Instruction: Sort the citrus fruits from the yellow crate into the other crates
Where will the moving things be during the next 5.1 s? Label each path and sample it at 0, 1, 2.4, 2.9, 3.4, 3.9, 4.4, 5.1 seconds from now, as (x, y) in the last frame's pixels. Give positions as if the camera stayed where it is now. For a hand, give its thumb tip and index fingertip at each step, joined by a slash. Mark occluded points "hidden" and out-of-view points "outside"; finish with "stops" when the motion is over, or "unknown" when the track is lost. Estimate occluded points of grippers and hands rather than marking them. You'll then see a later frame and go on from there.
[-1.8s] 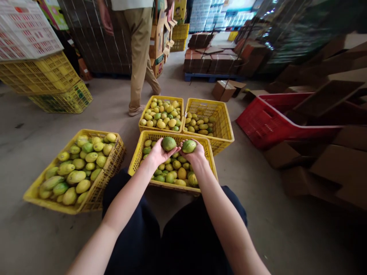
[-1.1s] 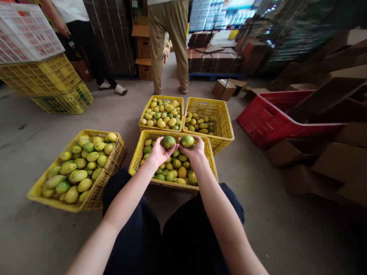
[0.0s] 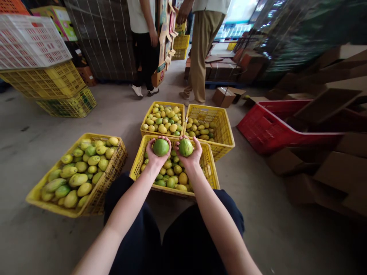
round green citrus fruit: (161, 147) (140, 140) (155, 148) (160, 153) (186, 163) hidden hidden hidden
light green citrus fruit: (186, 147) (172, 135) hidden hidden hidden hidden hidden hidden
left hand: (156, 139)/(158, 138) (135, 136)/(136, 131) (150, 143)/(151, 139) (157, 148)/(159, 145) (190, 144)/(192, 148) (171, 153)/(170, 155) (157, 165)/(158, 164) (160, 161)/(159, 162)
right hand: (192, 137)/(187, 137) (173, 126)/(170, 126) unknown

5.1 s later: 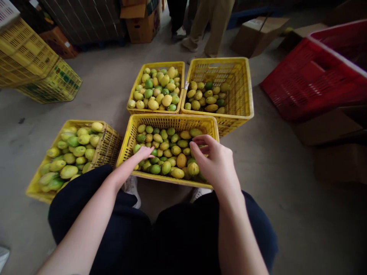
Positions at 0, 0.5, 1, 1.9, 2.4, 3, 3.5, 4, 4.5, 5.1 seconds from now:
dark green oval citrus fruit: hidden (175, 148) (221, 154) (198, 138) (176, 158) (164, 163) (161, 162) (167, 145) (170, 146) (175, 158)
yellow-green streaked citrus fruit: hidden hidden hidden (161, 128) (146, 149) (136, 151) (137, 147) (148, 140) (145, 136) (136, 148)
left hand: (153, 145)/(152, 146) (156, 124)/(163, 135) (160, 157)/(160, 157) (157, 131)/(161, 125) (142, 134)/(144, 134) (134, 131)/(136, 140) (133, 129)/(135, 134) (140, 133)/(146, 130) (136, 131)/(144, 126) (133, 131)/(136, 133)
right hand: (191, 143)/(191, 144) (176, 136)/(176, 135) (234, 146)/(221, 143) (213, 129)/(206, 131) (182, 135)/(174, 145) (167, 150)/(158, 147) (167, 149)/(158, 142) (171, 132)/(167, 141) (174, 132)/(165, 136) (180, 143)/(175, 142)

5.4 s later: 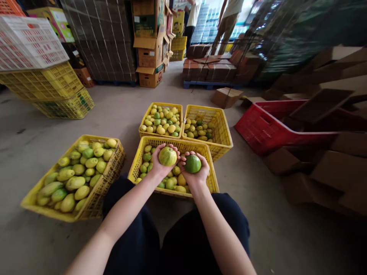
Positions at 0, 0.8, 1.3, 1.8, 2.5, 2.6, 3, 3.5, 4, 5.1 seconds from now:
dark green oval citrus fruit: (193, 163) (184, 148) (185, 146) (176, 146) (165, 147) (164, 147) (156, 147) (159, 151) (157, 154) (161, 146)
yellow-green streaked citrus fruit: (167, 157) (162, 145) (162, 149) (166, 154) (163, 162) (169, 159) (183, 148) (175, 153) (173, 159) (177, 149)
left hand: (166, 145)/(169, 147) (155, 141)/(160, 137) (157, 140)/(158, 139) (162, 144)/(165, 144) (160, 145)/(162, 151) (159, 144)/(162, 147) (153, 140)/(156, 137) (155, 139)/(163, 135) (152, 138)/(159, 134) (155, 141)/(161, 135)
right hand: (196, 154)/(194, 153) (186, 142)/(185, 139) (187, 138)/(186, 137) (174, 145)/(168, 141) (154, 173)/(159, 154) (158, 168)/(165, 149) (174, 156)/(181, 142) (165, 162)/(171, 147) (163, 170)/(167, 153) (178, 143)/(177, 142)

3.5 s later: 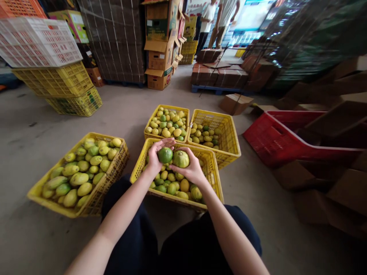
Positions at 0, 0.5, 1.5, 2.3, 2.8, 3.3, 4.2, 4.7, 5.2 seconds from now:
dark green oval citrus fruit: (165, 155) (163, 158) (166, 149) (166, 147) (168, 147) (168, 148) (172, 142) (171, 148) hidden
yellow-green streaked citrus fruit: (181, 159) (178, 165) (183, 154) (187, 154) (188, 153) (189, 154) (189, 145) (197, 154) (219, 149)
left hand: (162, 142)/(170, 139) (159, 141)/(166, 138) (160, 144)/(168, 139) (161, 142)/(170, 143) (162, 143)/(172, 144) (161, 144)/(171, 144) (175, 145)/(169, 136) (170, 143)/(177, 145) unknown
right hand: (170, 167)/(177, 152) (168, 175)/(173, 158) (185, 149)/(183, 148) (192, 149)/(184, 151) (195, 151)/(185, 149) (195, 152)/(184, 150) (188, 147)/(193, 141) (203, 143)/(190, 145) (226, 144)/(215, 141)

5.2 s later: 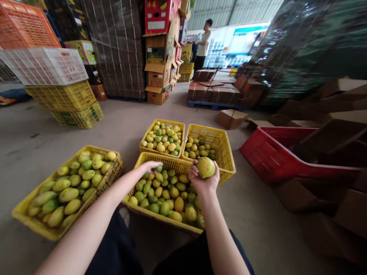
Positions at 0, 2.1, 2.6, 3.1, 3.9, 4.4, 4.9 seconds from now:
plump green citrus fruit: hidden hidden hidden hidden (205, 181) (214, 179) (206, 176)
right hand: (212, 161)/(202, 159) (236, 175)/(229, 162) (212, 173)/(207, 165) (214, 172)/(211, 166) (210, 170)/(205, 171) (219, 168)/(214, 170) (211, 167)/(206, 167)

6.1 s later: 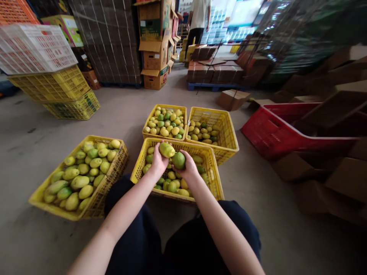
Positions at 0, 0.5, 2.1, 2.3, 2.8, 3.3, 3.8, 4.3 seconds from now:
plump green citrus fruit: (179, 160) (191, 155) (183, 147) (170, 145) (166, 146) (165, 148) (158, 150) (161, 150)
yellow lemon: (167, 150) (175, 152) (160, 151) (167, 158) (160, 165) (174, 158) (186, 154) (186, 154)
left hand: (160, 141)/(165, 141) (177, 149)/(177, 151) (158, 142)/(165, 136) (165, 146)/(168, 145) (160, 142)/(166, 141) (161, 140)/(165, 141) (152, 142)/(160, 142) (157, 144)/(164, 144)
right hand: (181, 150)/(179, 152) (193, 145)/(190, 147) (188, 142)/(185, 139) (172, 147)/(168, 141) (152, 168)/(155, 156) (171, 153)/(172, 149) (189, 146)/(187, 146) (187, 146)/(187, 148)

